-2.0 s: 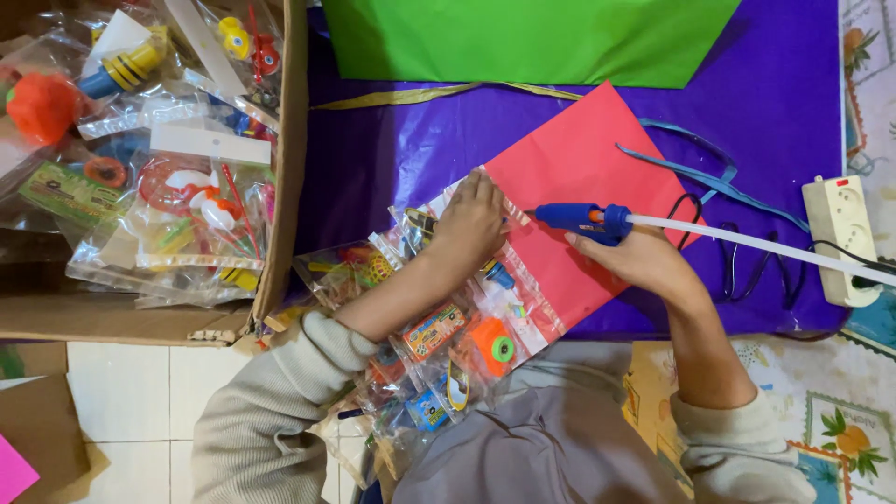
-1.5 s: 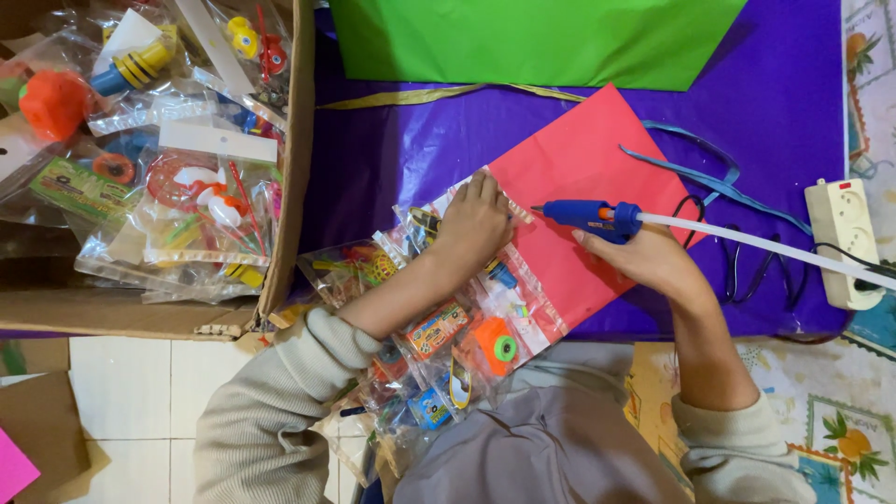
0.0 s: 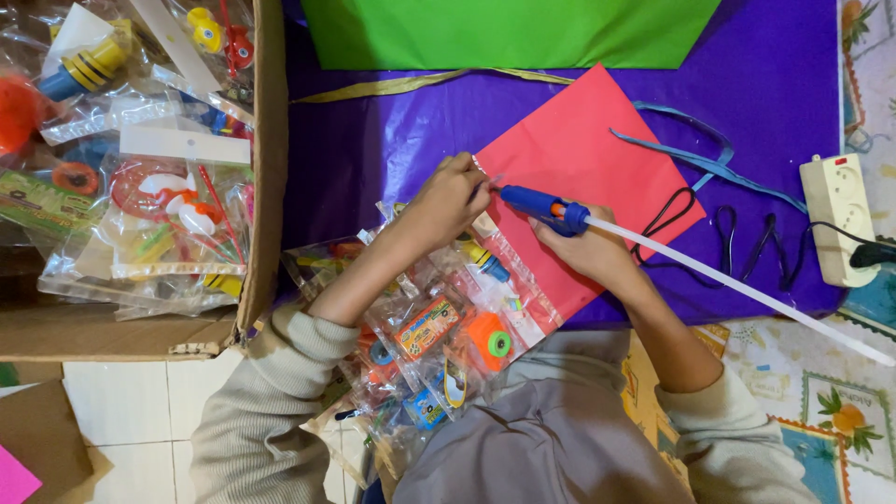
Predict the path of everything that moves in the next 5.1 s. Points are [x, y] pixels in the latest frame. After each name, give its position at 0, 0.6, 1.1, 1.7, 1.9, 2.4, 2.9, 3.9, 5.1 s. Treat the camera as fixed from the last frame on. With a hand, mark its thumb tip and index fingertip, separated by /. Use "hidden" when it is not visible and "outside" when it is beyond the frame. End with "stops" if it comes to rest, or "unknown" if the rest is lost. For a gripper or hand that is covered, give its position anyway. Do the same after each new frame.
blue hot glue gun: [549, 210] [551, 211] [550, 211] [550, 213] [551, 214] [551, 216] [552, 216] [563, 193] [601, 198]
clear packet with yellow-black and pink toy: [407, 211] [407, 212] [406, 212] [407, 211] [407, 211] [407, 210] [407, 210] [415, 212] [425, 212]
left hand: [489, 191]/[487, 191] [489, 192]/[489, 190] [490, 192]/[491, 190] [490, 193]/[490, 190] [490, 192]/[490, 190] [489, 192]/[490, 189] [488, 194]/[491, 189] [490, 209]/[486, 195] [499, 205]/[493, 192]
right hand: [534, 228]/[542, 222] [537, 229]/[547, 227] [536, 229]/[549, 233] [538, 231]/[557, 241] [537, 231]/[557, 242] [539, 234]/[562, 247] [538, 234]/[561, 246] [536, 216]/[558, 215] [573, 220]/[589, 248]

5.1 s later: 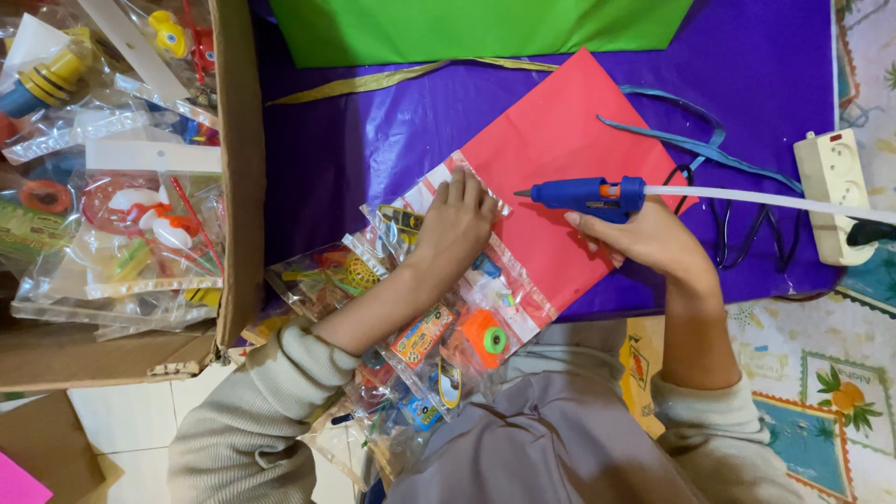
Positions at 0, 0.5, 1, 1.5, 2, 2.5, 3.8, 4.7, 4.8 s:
blue hot glue gun: [592, 197] [594, 207] [555, 217] [549, 213] [548, 213] [547, 213] [553, 218] [558, 206] [577, 208]
right hand: [564, 221]/[582, 249] [562, 225]/[575, 254] [540, 231]/[555, 250] [537, 230]/[548, 235] [534, 230]/[551, 241] [536, 230]/[555, 244] [538, 233]/[566, 251] [528, 217]/[553, 225] [536, 216]/[563, 226]

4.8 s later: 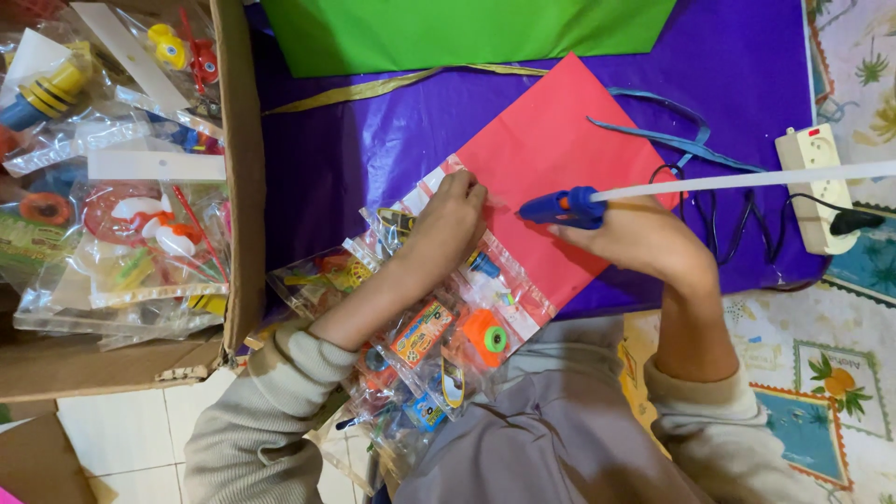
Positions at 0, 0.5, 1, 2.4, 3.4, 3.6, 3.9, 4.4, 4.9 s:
blue hot glue gun: [566, 209] [599, 207] [584, 210] [550, 226] stops
left hand: [476, 219]/[480, 199] [480, 216]/[484, 204] [488, 217]/[479, 202] [487, 198]/[481, 199] stops
right hand: [525, 218]/[553, 226] [572, 228]/[602, 253] [557, 230]/[593, 263] [536, 240]/[547, 245] [532, 239]/[548, 253] [534, 241]/[554, 254] [536, 239]/[557, 256] [541, 240]/[567, 262] [538, 242]/[565, 261]

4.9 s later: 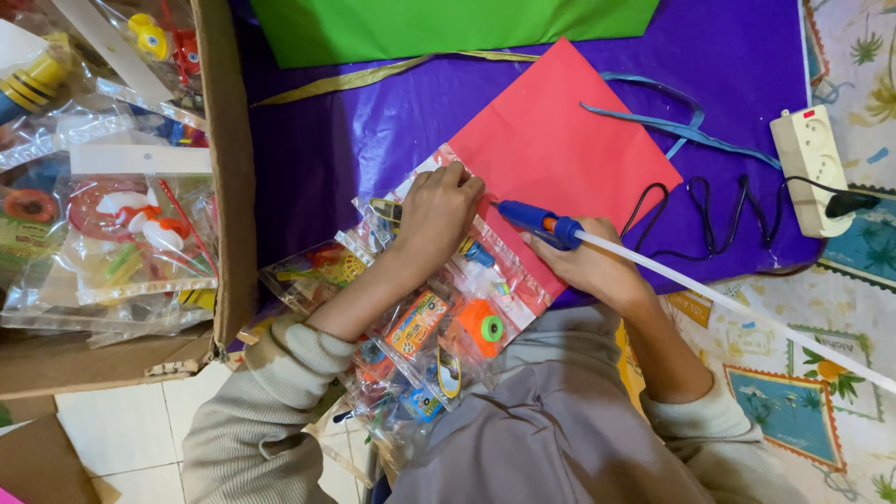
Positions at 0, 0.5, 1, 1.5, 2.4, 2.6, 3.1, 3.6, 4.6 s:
blue hot glue gun: [543, 224] [539, 214] [584, 202] [591, 201] [598, 184] [594, 183] [587, 193] [602, 183] [566, 158]
clear packet with yellow-black and pink toy: [395, 213] [396, 213] [404, 214] [408, 210] stops
left hand: [476, 193]/[473, 194] [476, 193]/[473, 194] [478, 199]/[482, 198] [481, 203]/[484, 200] [483, 213]/[488, 195] [486, 213]/[490, 196] [488, 212]/[493, 191] [484, 215]/[492, 201] [483, 215]/[495, 201]
right hand: [529, 236]/[557, 255] [526, 231]/[551, 242] [537, 221]/[563, 235] [570, 221]/[595, 246] [568, 198]/[573, 229] [563, 196]/[566, 227] [556, 206]/[564, 229] [572, 195]/[579, 227] [562, 181]/[572, 144]

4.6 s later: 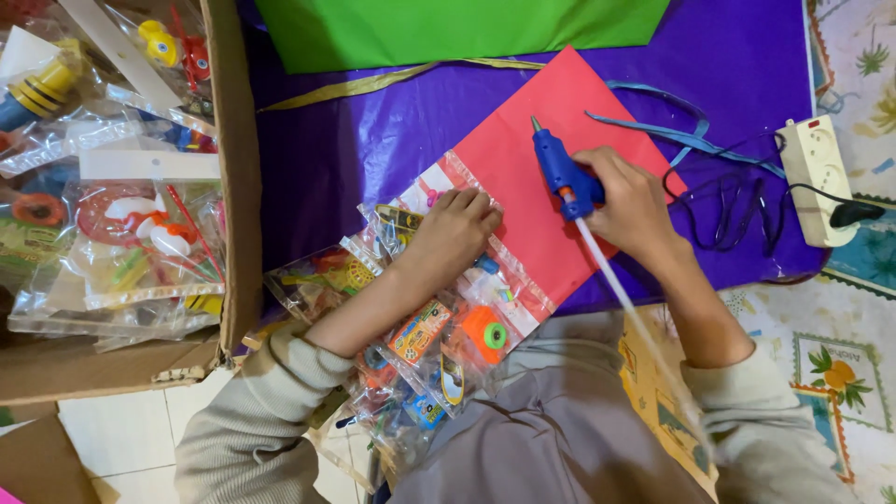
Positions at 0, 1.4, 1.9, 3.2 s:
clear packet with yellow-black and pink toy: [414, 217] [390, 215] stops
left hand: [485, 227]/[496, 214] [460, 180]/[457, 162] [456, 187]/[454, 165] [452, 181]/[445, 149]
right hand: [563, 196]/[574, 159] [515, 241]/[494, 209] [518, 234]/[499, 218] [501, 237]/[478, 204]

